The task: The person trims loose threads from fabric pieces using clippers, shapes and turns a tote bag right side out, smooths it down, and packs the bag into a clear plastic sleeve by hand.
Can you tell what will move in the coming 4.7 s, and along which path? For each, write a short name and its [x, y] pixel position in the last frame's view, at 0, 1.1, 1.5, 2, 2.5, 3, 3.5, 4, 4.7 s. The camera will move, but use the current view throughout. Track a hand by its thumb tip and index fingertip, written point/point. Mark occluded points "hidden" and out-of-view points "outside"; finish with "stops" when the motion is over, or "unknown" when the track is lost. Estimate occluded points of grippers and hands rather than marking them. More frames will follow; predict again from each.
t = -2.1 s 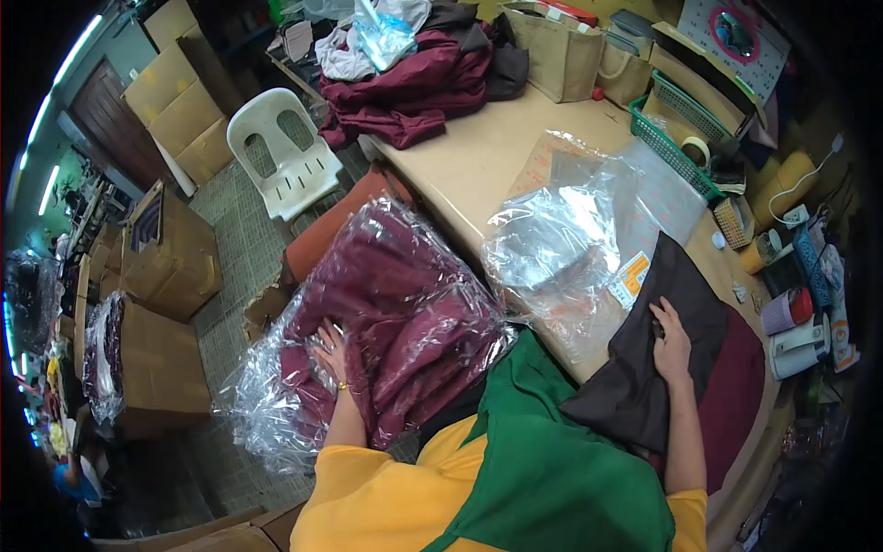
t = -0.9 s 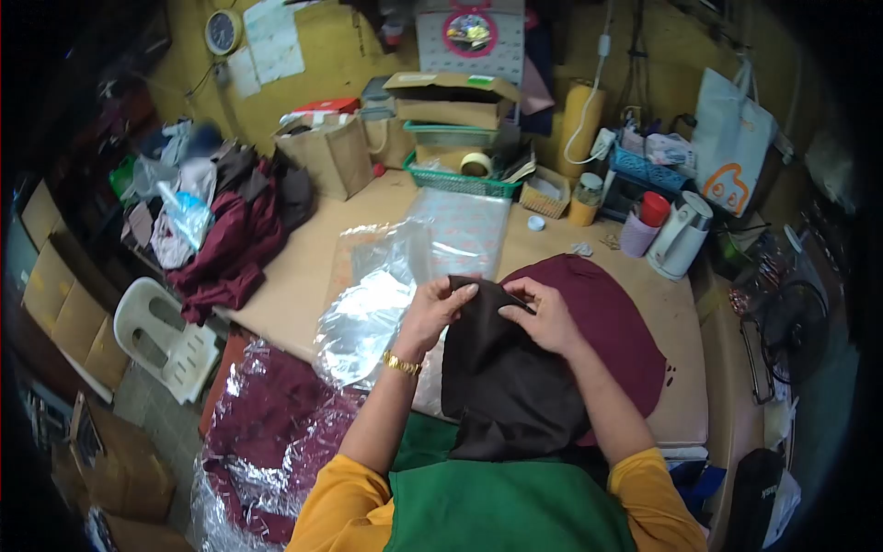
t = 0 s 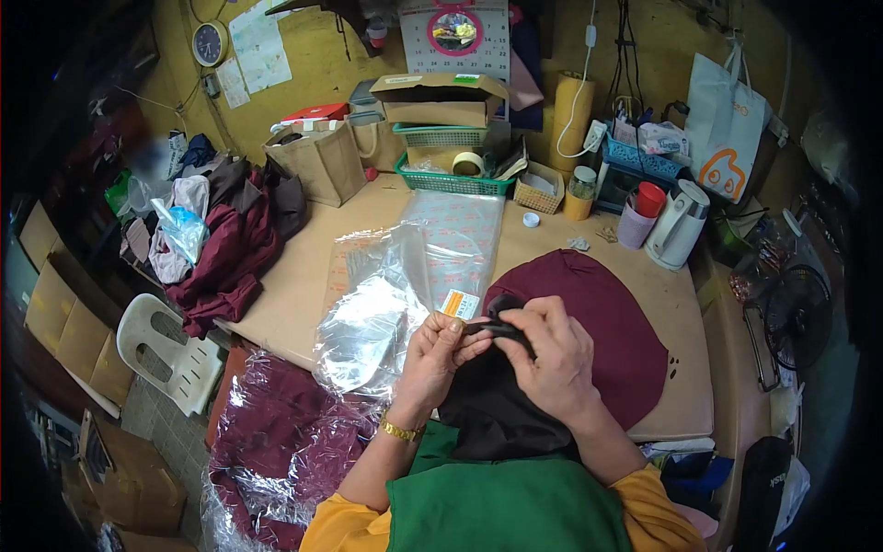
maroon tote bag with dark brown lining: [573, 352] [566, 357] [580, 341] [581, 337] [603, 339] [604, 340] [598, 343] [604, 337] [592, 341]
clear plastic sleeve: [374, 312] [395, 314] [421, 295] stops
black thread clippers: [494, 327] [540, 339] [539, 336] [537, 331] [569, 333] [572, 330] [578, 297] [585, 253] [545, 323]
left hand: [453, 319]/[459, 326] [431, 329]/[419, 298] [503, 285]/[476, 262] [510, 361]/[489, 335] [447, 335]/[444, 342] [471, 322]/[469, 336] [504, 334]/[491, 312] [522, 357]/[503, 335] [439, 374]/[437, 393]
right hand: [503, 341]/[510, 316] [529, 342]/[540, 322] [570, 303]/[575, 300] [529, 326]/[524, 325] [564, 323]/[560, 335] [567, 324]/[563, 324] [546, 327]/[545, 307] [578, 255]/[575, 234] [539, 322]/[541, 318]

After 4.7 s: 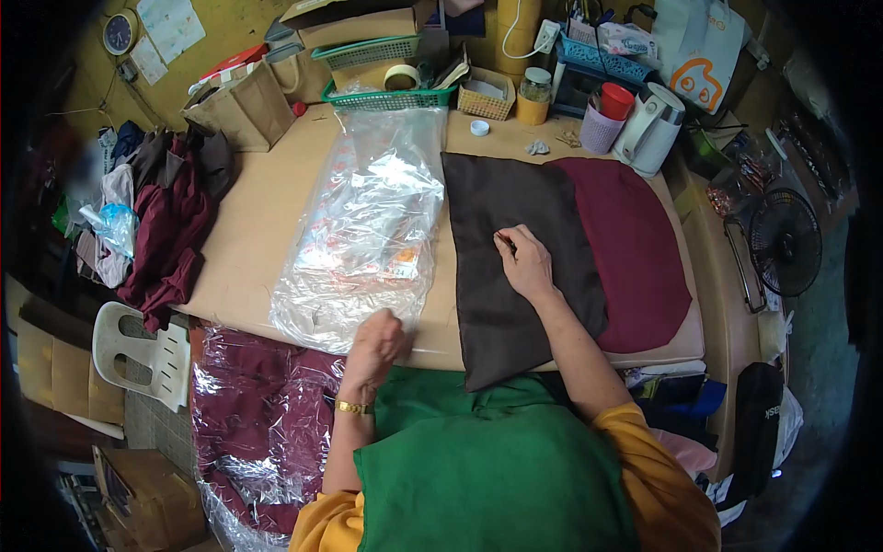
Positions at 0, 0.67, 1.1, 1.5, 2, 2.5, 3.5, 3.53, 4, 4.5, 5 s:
maroon tote bag with dark brown lining: [568, 259] [568, 259] [568, 259] [568, 259] [568, 259] [568, 259] [569, 256] [570, 255] [563, 236] stops
black thread clippers: [506, 241] [500, 243] [461, 299] [456, 301] [449, 303] [484, 290] [492, 275] [491, 272] [485, 279] [477, 289] [480, 296]
left hand: [389, 318]/[392, 341] [441, 312]/[440, 321] [437, 306]/[440, 316] [436, 305]/[438, 313] [435, 305]/[437, 313] [421, 299]/[425, 309] [422, 314]/[426, 313] [436, 317]/[437, 309] [458, 323]/[457, 333] [466, 326]/[455, 301] [428, 318]/[439, 321]
right hand: [499, 241]/[502, 236] [495, 242]/[500, 239] [463, 306]/[464, 290] [469, 300]/[467, 288] [463, 304]/[462, 286] [484, 301]/[489, 277] [485, 277]/[496, 261] [483, 274]/[493, 259] [450, 300]/[447, 288] [461, 292]/[471, 293] [464, 306]/[471, 293]

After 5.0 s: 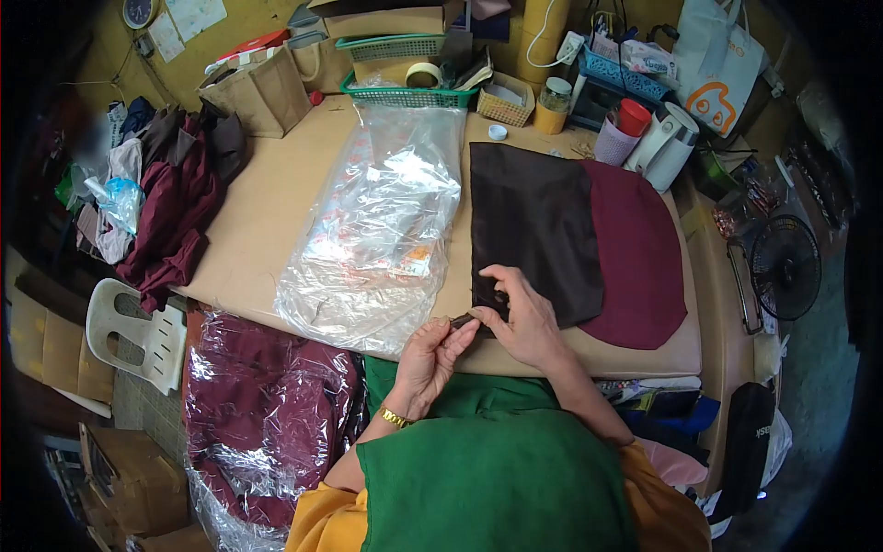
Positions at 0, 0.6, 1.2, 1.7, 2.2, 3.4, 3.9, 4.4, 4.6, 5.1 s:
maroon tote bag with dark brown lining: [578, 246] [578, 249] [579, 250] [577, 250] [575, 251] [577, 250] [580, 255] [580, 255] [579, 255] [560, 259]
black thread clippers: [497, 298] [474, 328] [477, 329] [477, 329] [507, 301] [508, 330] [526, 314] [514, 327] [510, 337] [504, 331]
left hand: [440, 318]/[451, 321] [443, 319]/[451, 326] [444, 320]/[450, 326] [441, 318]/[451, 325] [433, 321]/[441, 328] [472, 344]/[468, 309] [362, 300]/[372, 329] [464, 321]/[467, 312] [453, 323]/[457, 315] [421, 340]/[428, 337]
right hand: [480, 307]/[487, 295] [481, 336]/[489, 322] [484, 336]/[495, 321] [483, 334]/[499, 324] [488, 314]/[506, 281] [485, 334]/[494, 329] [501, 316]/[512, 328] [488, 331]/[495, 341] [481, 334]/[490, 337] [490, 329]/[498, 327]

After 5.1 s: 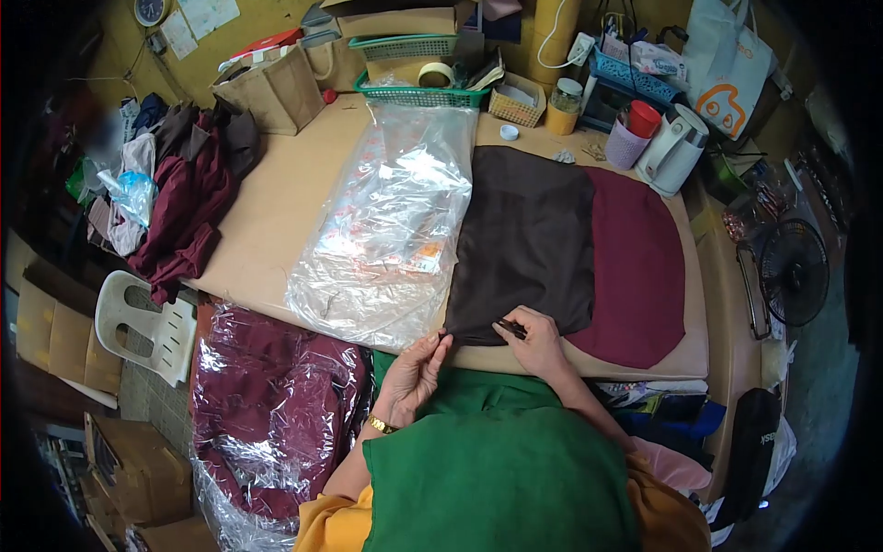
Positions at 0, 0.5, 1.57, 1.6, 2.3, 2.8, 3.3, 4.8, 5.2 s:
maroon tote bag with dark brown lining: [568, 257] [573, 261] [582, 267] [583, 267] [510, 257] [508, 283] [510, 283] [477, 317] [494, 294]
black thread clippers: [512, 328] [490, 332] hidden hidden [600, 183] [598, 190] [597, 194] [608, 201] [608, 201]
left hand: [429, 335]/[437, 333] [436, 331]/[448, 347] [466, 349]/[449, 345] [463, 348]/[445, 344] [524, 410]/[509, 391] [486, 398]/[512, 352] [485, 398]/[507, 362] [572, 188]/[588, 180] [393, 277]/[361, 269]
right hand: [498, 326]/[506, 325] [486, 341]/[489, 318] [475, 240]/[502, 229] [475, 246]/[501, 234] [566, 177]/[561, 173] [531, 317]/[518, 307] [590, 198]/[607, 189] [549, 350]/[596, 223] [604, 272]/[588, 256]

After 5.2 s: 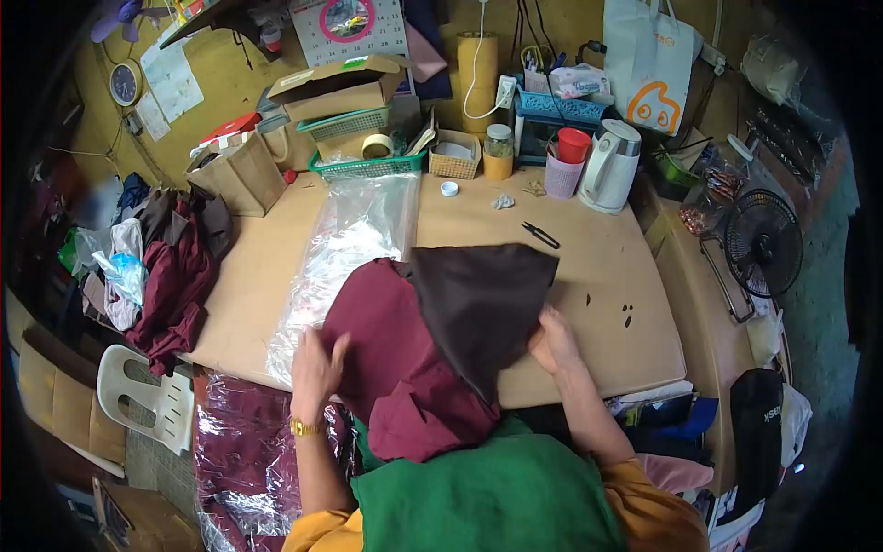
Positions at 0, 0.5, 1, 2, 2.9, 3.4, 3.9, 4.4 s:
maroon tote bag with dark brown lining: [435, 342] [421, 332] [417, 335] [438, 305] [466, 228] [487, 253] [466, 251] [455, 302]
left hand: [347, 339]/[321, 335] [292, 305]/[290, 303] [445, 326]/[417, 325] [483, 325]/[474, 309] [437, 310]/[451, 310] [528, 386]/[537, 382] [431, 311]/[429, 304] [426, 324]/[414, 323]
right hand: [537, 304]/[521, 292] [550, 322]/[544, 319] [498, 320]/[507, 282] [476, 325]/[461, 305] [468, 255]/[459, 232] [486, 214]/[475, 196] [498, 258]/[494, 248] [452, 341]/[439, 335]

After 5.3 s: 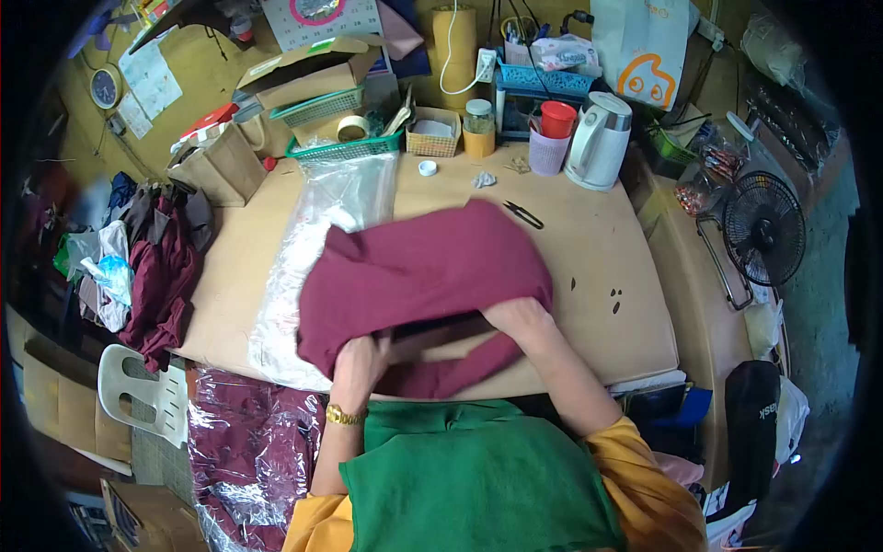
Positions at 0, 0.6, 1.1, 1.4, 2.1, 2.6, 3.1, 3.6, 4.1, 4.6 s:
maroon tote bag with dark brown lining: [425, 283] [419, 289] [409, 283] [417, 286] [423, 281] [430, 278] [433, 278] [464, 222] [458, 275] [452, 282]
left hand: [393, 334]/[379, 332] [427, 306]/[428, 301] [473, 234]/[467, 220] [464, 294]/[457, 272] [432, 336]/[428, 322] [427, 265]/[425, 251] [398, 323]/[385, 299] [365, 299]/[352, 255] [447, 349]/[459, 335] [395, 334]/[395, 313]
right hand: [462, 295]/[463, 263] [443, 364]/[440, 343] [442, 419]/[419, 395] [470, 329]/[461, 316] [443, 384]/[439, 343] [444, 386]/[438, 345] [469, 301]/[486, 281] [405, 315]/[402, 269] [557, 374]/[549, 368] [454, 361]/[450, 337]

